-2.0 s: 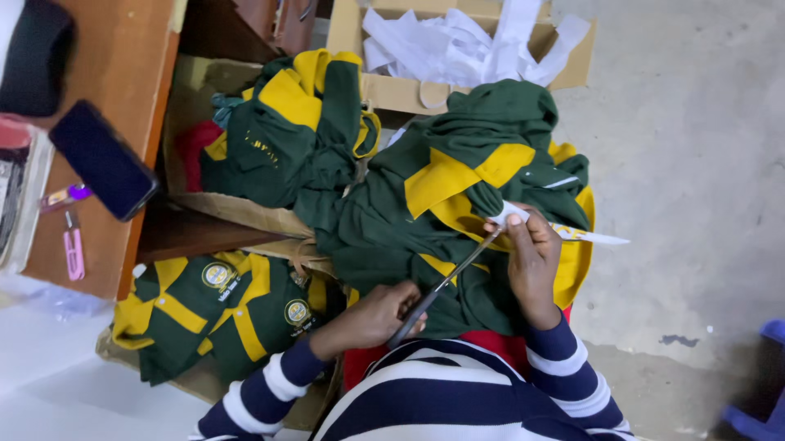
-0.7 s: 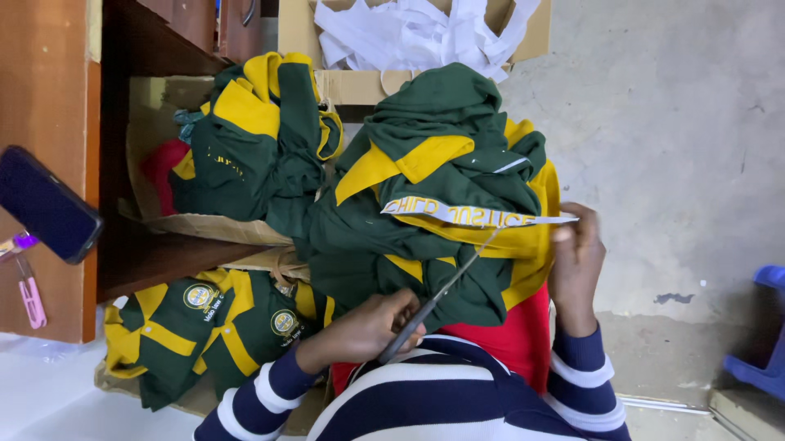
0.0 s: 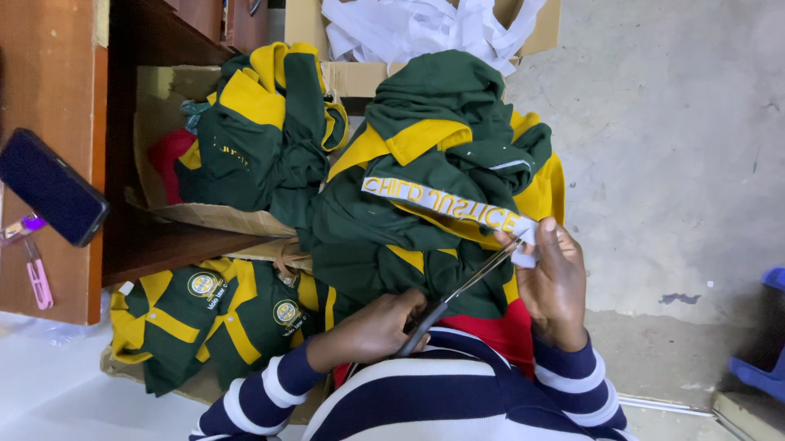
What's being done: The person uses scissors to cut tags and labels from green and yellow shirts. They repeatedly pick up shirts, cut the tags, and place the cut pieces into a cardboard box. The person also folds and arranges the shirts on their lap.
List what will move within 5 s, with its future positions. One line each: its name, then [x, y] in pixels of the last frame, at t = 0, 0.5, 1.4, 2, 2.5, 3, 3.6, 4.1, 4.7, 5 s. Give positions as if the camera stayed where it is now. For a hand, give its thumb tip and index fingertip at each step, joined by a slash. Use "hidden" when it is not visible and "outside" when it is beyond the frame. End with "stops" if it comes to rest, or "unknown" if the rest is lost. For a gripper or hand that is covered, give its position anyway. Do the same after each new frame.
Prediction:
large black-handled scissors: [446, 300] [450, 297] [356, 175] [165, 283] [246, 198] [273, 246] [259, 209] [338, 229] [333, 192] [246, 160]
green and yellow polo shirt: [429, 149] [429, 150] [424, 141] [257, 258] [281, 188] [266, 200] [258, 211] [231, 223] stops
green and yellow polo shirt: hidden hidden hidden [428, 180] [428, 180] [428, 180] [426, 189] [420, 212] [409, 209] [403, 209]
small white backing offcuts: hidden hidden [500, 250] [458, 190] [447, 37] hidden hidden hidden hidden hidden
left hand: [427, 347]/[422, 324] [435, 342]/[430, 320] [372, 209]/[357, 175] [210, 318]/[182, 301] [274, 215]/[257, 223] [281, 270]/[269, 268] [315, 247]/[313, 233] [402, 259]/[374, 228] [389, 262]/[387, 223] [306, 182]/[282, 178]
right hand: [553, 229]/[529, 238] [520, 248]/[505, 260] [515, 234]/[496, 238] [447, 173]/[439, 188] [433, 26]/[430, 37] outside/[454, 6] [460, 242]/[436, 214] [453, 322]/[456, 322] [401, 253]/[388, 237] [483, 246]/[486, 223]

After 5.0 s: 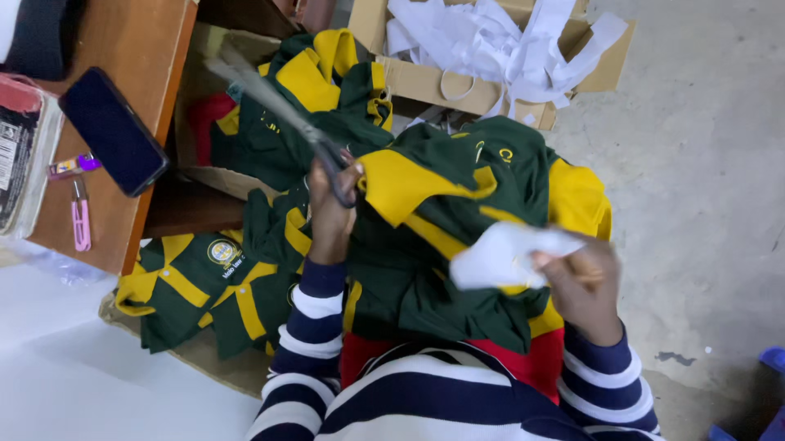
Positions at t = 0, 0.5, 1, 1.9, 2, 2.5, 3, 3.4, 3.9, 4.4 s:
large black-handled scissors: [313, 135] [489, 186] [457, 123] [401, 143] [421, 159] [456, 214] [464, 178] [426, 180] [249, 203] [528, 186]
green and yellow polo shirt: [448, 214] [436, 195] [436, 189] [441, 194] [440, 201] [432, 197] [437, 193] [441, 187] [441, 192] [447, 180]
torn white backing strips: hidden hidden hidden hidden hidden hidden hidden hidden [290, 185] [468, 270]
left hand: [367, 169]/[343, 160] [501, 239]/[485, 221] [508, 193]/[482, 154] [443, 196]/[441, 187] [474, 212]/[459, 187] [477, 263]/[459, 242] [498, 231]/[473, 207] [470, 238]/[454, 210] [330, 212]/[358, 201] [505, 236]/[491, 205]
right hand: [533, 268]/[540, 246] [597, 105]/[591, 96] [605, 101]/[578, 100] [580, 203]/[571, 204] [555, 228]/[555, 227] [516, 272]/[527, 244] [496, 226]/[502, 220] [484, 217]/[493, 229] [521, 211]/[533, 205] [505, 237]/[504, 232]

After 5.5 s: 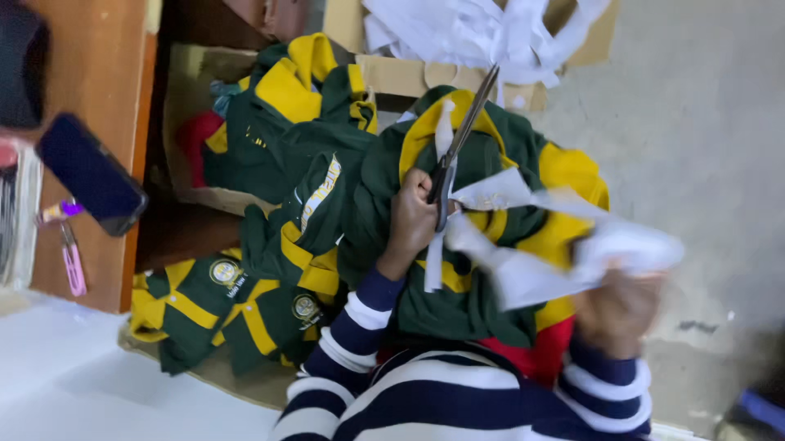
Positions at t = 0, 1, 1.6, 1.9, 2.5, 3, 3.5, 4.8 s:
large black-handled scissors: [449, 159] [401, 43] outside [409, 0] [434, 244] [429, 273] [430, 293] [505, 159]
green and yellow polo shirt: [429, 184] [448, 184] [457, 164] [447, 172] [450, 193] [451, 196] [448, 192] [463, 176]
torn white backing strips: [540, 251] [440, 101] [446, 27] stops
left hand: [457, 213]/[427, 201] [437, 72]/[409, 63] outside [421, 34]/[419, 27] [430, 306]/[430, 279] [426, 339]/[431, 338] [407, 345]/[405, 321] [502, 195]/[483, 175]
right hand: [611, 274]/[614, 262] [532, 149]/[500, 147] [524, 186]/[517, 164] [512, 221]/[509, 196] [477, 249]/[458, 236] [515, 233]/[508, 235] [540, 210]/[515, 196] [486, 264]/[492, 265]

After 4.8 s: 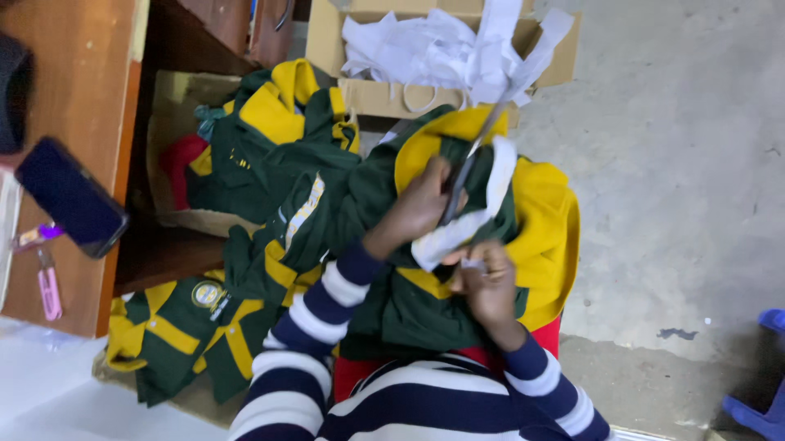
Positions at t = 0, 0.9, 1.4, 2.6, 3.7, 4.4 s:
large black-handled scissors: [466, 169] [432, 280] [433, 280] [402, 179] [180, 281] [285, 218]
green and yellow polo shirt: [429, 190] [427, 198] [426, 194] [421, 194] [274, 254] [282, 224]
small white backing offcuts: [472, 263] [528, 228] [521, 242] [497, 229] [497, 227] [467, 65]
left hand: [469, 202]/[449, 187] [409, 325]/[406, 309] [416, 324]/[410, 301] [418, 180]/[401, 161] [182, 314]/[161, 319] [306, 242]/[285, 245]
right hand: [465, 270]/[469, 270] [554, 195]/[535, 209] [548, 207]/[528, 200] [515, 224]/[505, 219] [510, 219]/[507, 225] [477, 36]/[457, 50]

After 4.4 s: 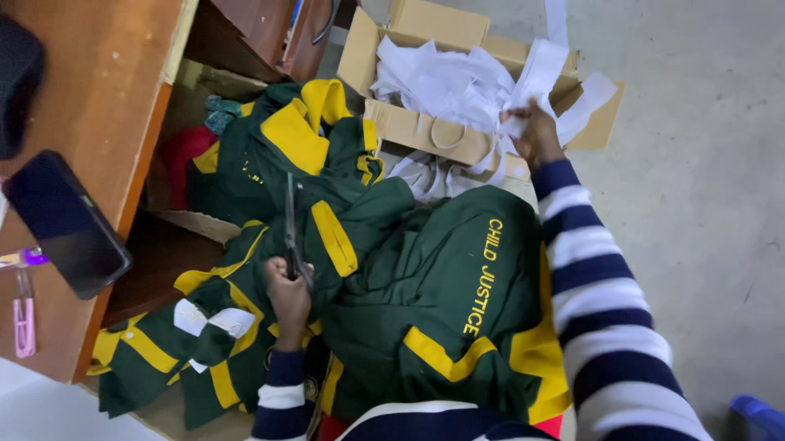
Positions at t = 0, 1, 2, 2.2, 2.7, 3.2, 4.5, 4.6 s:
large black-handled scissors: [292, 243] [493, 311] [542, 379] [560, 387] [514, 327] [502, 338] [443, 267] [468, 255]
green and yellow polo shirt: [288, 251] [288, 305] stops
green and yellow polo shirt: [454, 288] [468, 297] [472, 300] [473, 303] [480, 294] [475, 292] [460, 316] [458, 314]
left hand: [310, 272]/[287, 271] [503, 362]/[482, 321] outside/[544, 401] outside/[564, 414] [498, 407]/[515, 369] [497, 424]/[505, 375] [467, 314]/[445, 286] [481, 305]/[450, 279]
right hand: [533, 96]/[509, 106] [563, 307]/[572, 307] [465, 349]/[459, 334] [467, 352]/[461, 336] [504, 356]/[499, 339] [468, 371]/[468, 344] [591, 197]/[587, 205] [595, 206]/[576, 203]

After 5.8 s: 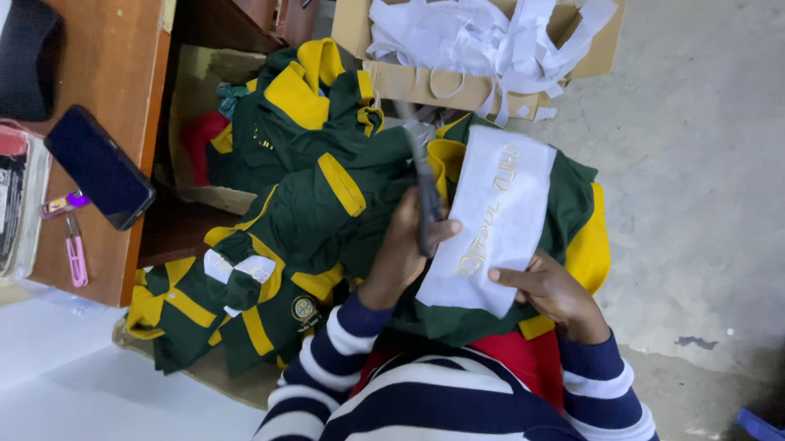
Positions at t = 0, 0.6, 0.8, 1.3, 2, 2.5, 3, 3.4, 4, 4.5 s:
large black-handled scissors: [423, 172] [428, 181] [421, 179] [334, 153] [482, 169] [432, 166] [462, 131] [434, 2] [366, 98] [469, 263]
green and yellow polo shirt: [503, 233] [502, 238] [509, 229] [512, 232] [505, 229] [502, 226] [508, 220] [506, 198] [488, 210] [486, 228]
torn white backing strips: hidden hidden hidden [367, 160] [468, 247] [694, 262] [520, 105] [452, 20] stops
left hand: [466, 232]/[440, 204] [461, 248]/[440, 220] [459, 264]/[447, 236] [380, 216]/[375, 187] [483, 219]/[461, 196] [443, 198]/[424, 182] [468, 185]/[445, 164] [440, 28]/[428, 23] [387, 140]/[374, 137] [474, 332]/[466, 302]
right hand: [491, 282]/[492, 284] [456, 244]/[462, 224] [465, 236]/[471, 243] [480, 229]/[478, 233] [497, 218]/[506, 229] [738, 291]/[760, 272] [484, 165]/[506, 133] [493, 167]/[493, 159] [500, 218]/[494, 210] [451, 229]/[465, 211]

